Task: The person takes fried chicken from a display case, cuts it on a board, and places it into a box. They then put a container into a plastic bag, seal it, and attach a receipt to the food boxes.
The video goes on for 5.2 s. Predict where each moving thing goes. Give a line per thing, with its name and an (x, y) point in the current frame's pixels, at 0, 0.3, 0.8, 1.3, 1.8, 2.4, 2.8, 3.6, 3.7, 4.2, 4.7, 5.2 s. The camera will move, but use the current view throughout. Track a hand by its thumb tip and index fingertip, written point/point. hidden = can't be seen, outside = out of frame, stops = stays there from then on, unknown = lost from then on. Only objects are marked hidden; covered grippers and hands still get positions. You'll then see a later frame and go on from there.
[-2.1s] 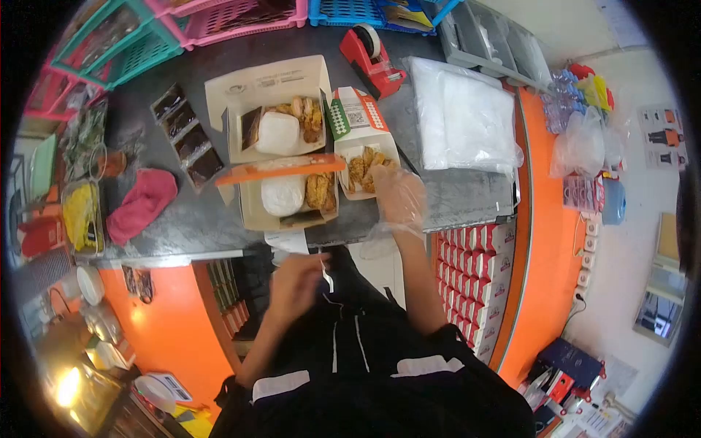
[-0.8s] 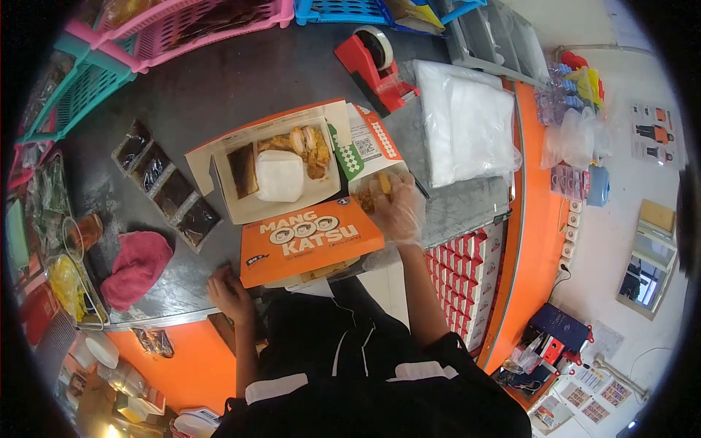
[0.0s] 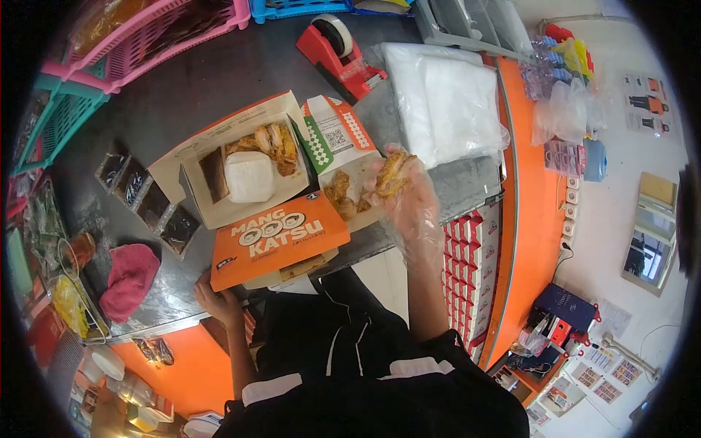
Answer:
slice of fried chicken: (390, 173) (362, 177) (353, 175) hidden hidden hidden hidden hidden hidden hidden hidden hidden
right hand: (420, 163)/(394, 150) (369, 176)/(378, 165) (372, 199)/(378, 190) (358, 206)/(362, 196) (359, 194)/(364, 191) (353, 214)/(355, 194) (363, 210)/(368, 188) (365, 186)/(362, 174) (371, 187)/(370, 177) (376, 197)/(377, 185) (353, 183)/(365, 178) (371, 182)/(370, 169)

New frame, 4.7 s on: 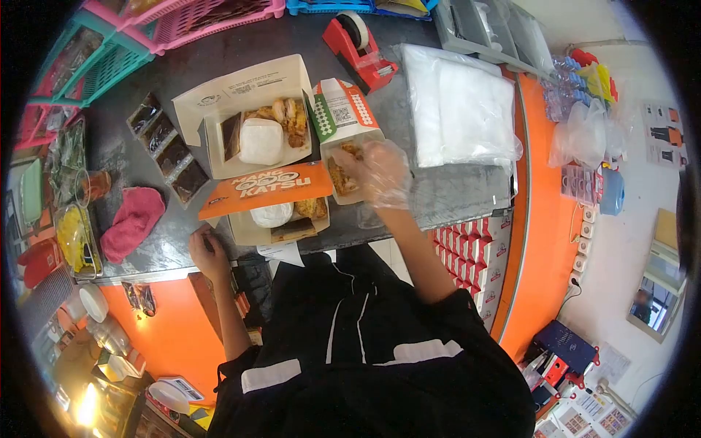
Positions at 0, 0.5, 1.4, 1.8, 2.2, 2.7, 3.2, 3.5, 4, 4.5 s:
left hand: (209, 235)/(208, 228) (209, 235)/(207, 228) (209, 236)/(208, 228) (215, 258)/(214, 250) (270, 353)/(263, 348) (284, 431)/(279, 432) outside outside outside outside
right hand: (350, 154)/(364, 153) (369, 158)/(371, 147) (382, 168)/(388, 166) (375, 161)/(381, 148) (377, 198)/(371, 194) outside/(233, 435) outside outside outside outside

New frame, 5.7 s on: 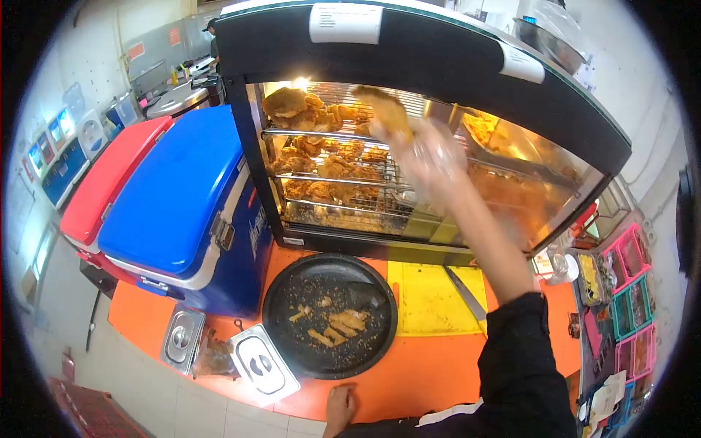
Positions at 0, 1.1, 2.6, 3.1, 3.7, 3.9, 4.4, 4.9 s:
whole fried chicken cutlet: (383, 111) (429, 304) (432, 306) (417, 234) (366, 116) stops
sliding glass door of display case: (466, 181) (466, 181) (466, 181) (466, 181) (464, 184) (451, 176) (337, 161) (337, 161)
left hand: (352, 394)/(354, 387) (409, 388)/(412, 383) (400, 365)/(403, 356) (364, 408)/(366, 404) (331, 411)/(334, 407) (339, 409)/(342, 405) (407, 348)/(395, 320) (410, 294)/(405, 280)
right hand: (413, 119)/(393, 122) (431, 309)/(426, 303) (441, 312)/(436, 304) (426, 241)/(415, 237) (451, 195)/(456, 181) (426, 200)/(437, 183) (406, 239)/(417, 209) (413, 357)/(410, 324)

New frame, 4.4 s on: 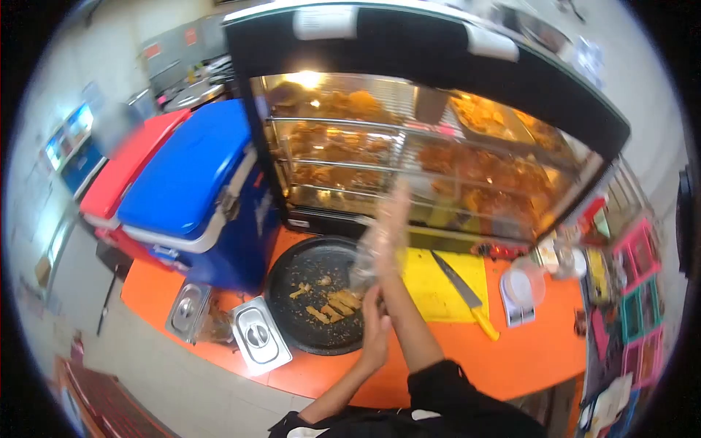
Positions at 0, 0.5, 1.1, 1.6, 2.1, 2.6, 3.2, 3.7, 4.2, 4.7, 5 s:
orange Mang Katsu meal box: (606, 403) (606, 403) (606, 403) (606, 403) (606, 403) (606, 403) (594, 409) stops
yellow-handled knife: (468, 297) (468, 297) (462, 305) (449, 292) (556, 358) hidden hidden hidden hidden hidden hidden
left hand: (387, 314)/(378, 287) (395, 264)/(394, 254) (429, 307)/(428, 291) (435, 319)/(432, 299) (559, 412)/(565, 395) (601, 430)/(596, 433) (582, 409)/(590, 392) (588, 416)/(595, 407) (586, 419)/(590, 414) stops
right hand: (383, 203)/(399, 181) (394, 326)/(395, 296) (463, 343)/(471, 321) (459, 323)/(460, 305) (530, 414)/(533, 405) outside outside outside outside/(582, 436) (593, 434)/(591, 432) (595, 426)/(597, 422)

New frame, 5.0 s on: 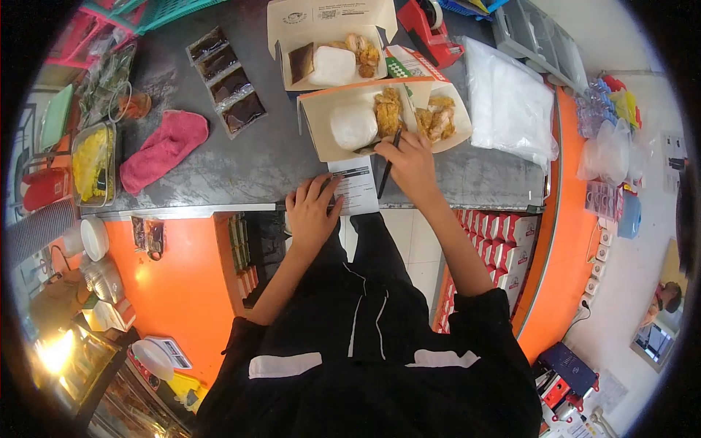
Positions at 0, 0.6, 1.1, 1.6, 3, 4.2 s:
orange Mang Katsu meal box: (356, 120) (356, 120) (356, 120) (356, 120) (335, 125) (337, 148)
black pen: (389, 164) (395, 210) (385, 191) (393, 197) (487, 178) (487, 178)
white paper receipt: (354, 186) (365, 178) (364, 174) (364, 176) (347, 190) (347, 190)
left hand: (341, 198)/(339, 178) (352, 195)/(346, 164) (352, 198)/(345, 164) (354, 200)/(346, 164) (267, 103)/(271, 91) (322, 161)/(290, 132)
right hand: (389, 153)/(380, 146) (363, 180)/(361, 181) (358, 173)/(365, 184) (366, 175)/(373, 185) (401, 93)/(395, 89) (364, 187)/(362, 151)

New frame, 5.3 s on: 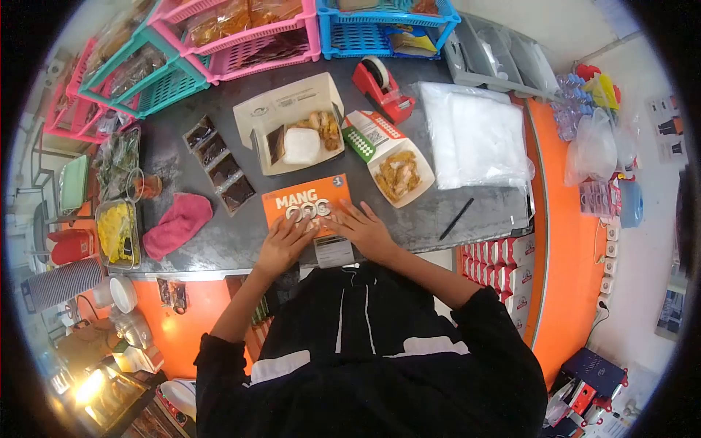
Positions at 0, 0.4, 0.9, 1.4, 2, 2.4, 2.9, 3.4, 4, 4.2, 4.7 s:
orange Mang Katsu meal box: (308, 207) (311, 196) (310, 197) (298, 196) (279, 184) stops
orange Mang Katsu meal box: (295, 131) (295, 131) (295, 131) (295, 131) (295, 130) (300, 203) (304, 222) (299, 226) (300, 221) (298, 210) (295, 183)
strip of clear tape: hidden (400, 100) (412, 114) (332, 226) hidden hidden hidden hidden hidden hidden hidden
left hand: (307, 243)/(315, 225) (319, 229)/(320, 223) (323, 227)/(319, 224) (317, 233)/(324, 218) (264, 159)/(260, 166) (266, 233)/(260, 230) (271, 247)/(257, 228) (283, 269)/(254, 229) (284, 264)/(279, 236) (281, 252)/(280, 227) (310, 221)/(305, 212)
right hand: (343, 234)/(326, 218) (409, 97)/(408, 94) (415, 117)/(414, 119) (328, 217)/(358, 197) (335, 135)/(345, 137) (356, 205)/(365, 213) (354, 215)/(344, 195) (344, 239)/(342, 195) (347, 246)/(333, 230) (351, 228)/(331, 218) (410, 95)/(410, 93)

